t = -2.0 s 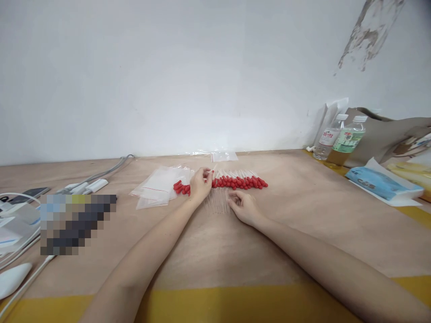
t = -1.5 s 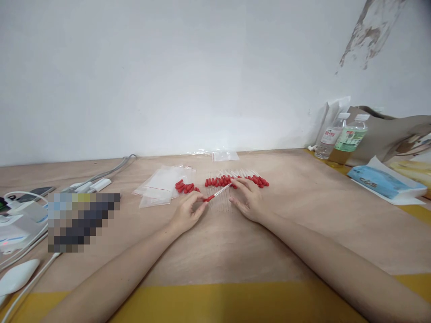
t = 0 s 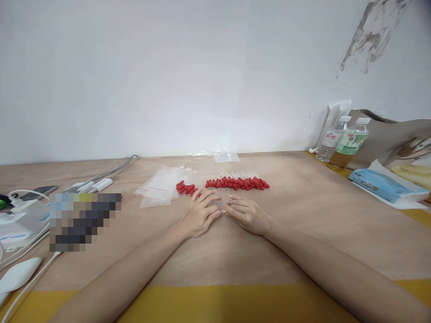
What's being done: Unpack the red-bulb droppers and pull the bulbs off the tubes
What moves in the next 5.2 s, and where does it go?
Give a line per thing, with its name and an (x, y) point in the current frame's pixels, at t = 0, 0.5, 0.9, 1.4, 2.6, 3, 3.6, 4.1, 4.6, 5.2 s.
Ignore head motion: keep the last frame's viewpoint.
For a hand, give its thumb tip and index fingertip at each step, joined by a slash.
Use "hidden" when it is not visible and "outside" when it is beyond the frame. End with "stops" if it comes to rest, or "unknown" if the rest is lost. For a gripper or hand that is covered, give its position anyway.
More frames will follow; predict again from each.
red rubber bulb: (217, 211) (195, 191) (184, 180) (182, 183) (182, 183) (182, 183) (182, 183) (182, 183) (182, 183) hidden
clear glass dropper tube: (230, 212) (239, 196) (238, 194) hidden hidden hidden hidden hidden hidden hidden
red rubber bulb: hidden hidden hidden hidden (211, 199) (219, 205) (221, 207) (219, 210) (217, 213) (181, 181)
clear glass dropper tube: hidden hidden hidden hidden (225, 193) (232, 205) (233, 208) (232, 211) (230, 212) (236, 193)
left hand: (219, 212)/(218, 216) (197, 196)/(200, 198) (187, 179)/(184, 177) (216, 180)/(214, 180) (207, 202)/(206, 198) (214, 209)/(217, 204) (223, 209)/(223, 208) (221, 210)/(224, 213) (217, 213)/(222, 215) (184, 176)/(181, 182)
right hand: (231, 213)/(224, 213) (241, 198)/(235, 197) (243, 196)/(239, 195) (230, 201)/(232, 197) (233, 201)/(235, 181) (229, 207)/(225, 203) (230, 209)/(226, 208) (231, 211)/(226, 211) (234, 213)/(226, 213) (240, 195)/(235, 190)

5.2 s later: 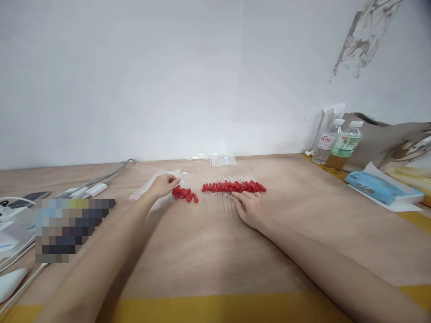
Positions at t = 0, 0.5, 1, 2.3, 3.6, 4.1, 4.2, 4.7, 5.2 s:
red rubber bulb: hidden hidden hidden (212, 212) (214, 215) (174, 183) (173, 185) (171, 188) (171, 188)
clear glass dropper tube: hidden hidden hidden (225, 211) (226, 215) (239, 198) (241, 202) hidden hidden
left hand: (180, 180)/(177, 186) (189, 173)/(186, 179) (216, 181)/(210, 184) (216, 214)/(216, 210) (212, 216)/(212, 218) (176, 182)/(174, 185) (177, 181)/(173, 185) (206, 184)/(203, 184) (206, 186)/(200, 176)
right hand: (236, 199)/(232, 194) (235, 200)/(233, 201) (223, 211)/(226, 203) (225, 213)/(223, 211) (232, 214)/(225, 215) (246, 202)/(239, 197) (246, 204)/(239, 200) (230, 210)/(230, 200) (228, 219)/(228, 195)

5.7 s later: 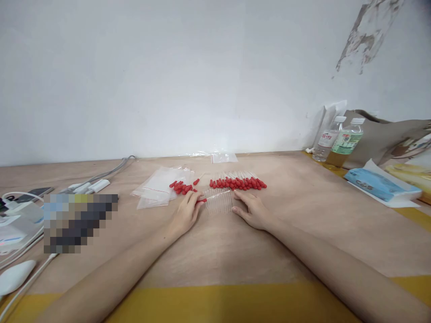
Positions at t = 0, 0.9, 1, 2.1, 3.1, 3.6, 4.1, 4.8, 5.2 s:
red rubber bulb: (203, 200) (217, 209) (217, 212) (219, 217) (171, 182) hidden hidden hidden hidden
clear glass dropper tube: (218, 195) (228, 210) (228, 213) (230, 217) (233, 203) hidden hidden hidden hidden
red rubber bulb: (196, 182) (196, 182) (196, 182) (196, 182) (196, 182) (200, 183) (205, 192) (219, 209) (218, 215)
clear glass dropper tube: hidden hidden hidden (204, 176) (204, 176) (204, 176) (218, 187) (229, 210) (229, 214)
left hand: (201, 201)/(204, 197) (218, 212)/(220, 208) (218, 215)/(220, 212) (218, 219)/(221, 220) (174, 177)/(171, 176) (203, 181)/(196, 181) (206, 193)/(202, 194) (220, 214)/(222, 208) (219, 217)/(222, 217)
right hand: (235, 206)/(233, 191) (227, 213)/(219, 209) (229, 214)/(220, 212) (237, 220)/(225, 217) (235, 202)/(233, 199) (233, 204)/(232, 197) (237, 200)/(237, 186) (228, 213)/(221, 207) (230, 218)/(220, 216)

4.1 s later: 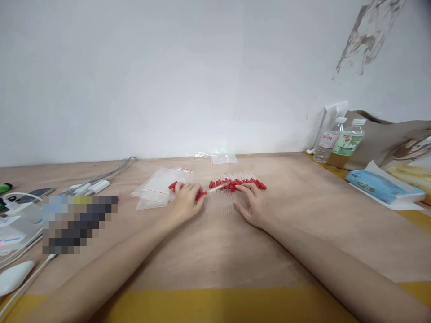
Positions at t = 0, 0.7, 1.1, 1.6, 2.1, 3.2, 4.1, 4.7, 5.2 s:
red rubber bulb: (203, 194) (217, 211) (216, 216) (173, 181) (172, 179) hidden hidden hidden hidden
clear glass dropper tube: (216, 188) (227, 212) (227, 216) (242, 196) (239, 202) hidden hidden hidden hidden
red rubber bulb: hidden hidden hidden hidden hidden (206, 190) (216, 213) (220, 217) (219, 220)
clear glass dropper tube: hidden hidden hidden hidden hidden (217, 184) (229, 212) (231, 217) (231, 219)
left hand: (205, 194)/(202, 195) (219, 216)/(221, 210) (218, 219)/(221, 219) (175, 182)/(178, 180) (178, 176)/(174, 179) (207, 190)/(204, 191) (221, 216)/(220, 208) (221, 219)/(219, 218) (220, 220)/(220, 222)
right hand: (236, 201)/(236, 187) (227, 215)/(220, 209) (229, 220)/(219, 218) (247, 199)/(241, 193) (242, 199)/(238, 198) (238, 198)/(236, 189) (229, 215)/(222, 210) (229, 221)/(223, 219) (230, 223)/(225, 219)

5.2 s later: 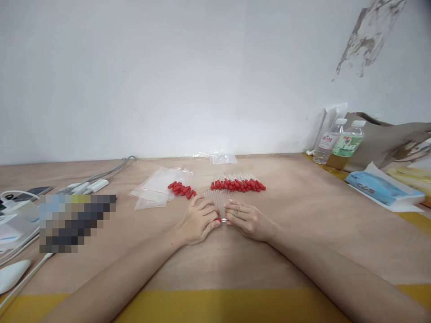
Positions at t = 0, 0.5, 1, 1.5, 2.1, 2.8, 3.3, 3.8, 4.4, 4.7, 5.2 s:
red rubber bulb: (218, 220) (184, 194) (164, 178) (168, 176) (167, 185) (167, 185) (167, 185) (167, 185) (167, 185) hidden hidden
clear glass dropper tube: (230, 220) (228, 217) (242, 196) (237, 201) hidden hidden hidden hidden hidden hidden hidden
red rubber bulb: hidden hidden hidden hidden (218, 186) (213, 208) (216, 210) (218, 213) (183, 187) (169, 177) (163, 173)
clear glass dropper tube: hidden hidden hidden hidden hidden (225, 197) (231, 210) (230, 213) (242, 202) (244, 197) (238, 204)
left hand: (219, 220)/(219, 222) (209, 216)/(210, 220) (169, 179)/(168, 179) (175, 171)/(174, 174) (220, 182)/(215, 186) (210, 213)/(209, 212) (212, 213)/(212, 209) (220, 216)/(222, 213) (201, 205)/(204, 206) (169, 180)/(173, 176) (170, 173)/(167, 175)
right hand: (230, 223)/(224, 220) (241, 217)/(232, 216) (246, 197)/(241, 194) (237, 204)/(236, 201) (235, 202)/(235, 198) (235, 207)/(232, 189) (229, 213)/(225, 208) (227, 217)/(219, 214) (244, 205)/(236, 201) (248, 199)/(241, 194) (240, 203)/(238, 200)

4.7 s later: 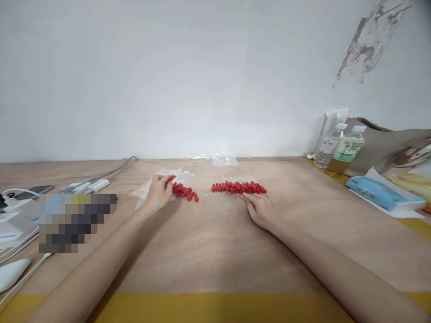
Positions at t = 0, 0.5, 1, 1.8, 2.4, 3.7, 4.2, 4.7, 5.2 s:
clear glass dropper tube: (245, 199) (240, 206) hidden hidden hidden hidden hidden hidden hidden
red rubber bulb: hidden hidden hidden (210, 204) (221, 215) (169, 178) hidden hidden hidden
clear glass dropper tube: hidden hidden hidden (225, 206) (232, 215) (245, 205) hidden hidden hidden
left hand: (171, 181)/(175, 177) (171, 174)/(169, 176) (216, 184)/(210, 187) (209, 206)/(212, 204) (222, 217)/(224, 213) (173, 180)/(171, 176) (199, 178)/(196, 179) (218, 184)/(214, 187) (211, 211)/(207, 212)
right hand: (250, 202)/(242, 196) (241, 205)/(239, 203) (234, 210)/(237, 202) (237, 209)/(235, 192) (227, 218)/(223, 214) (250, 203)/(246, 202) (238, 208)/(239, 204) (243, 201)/(242, 200) (239, 208)/(236, 193)

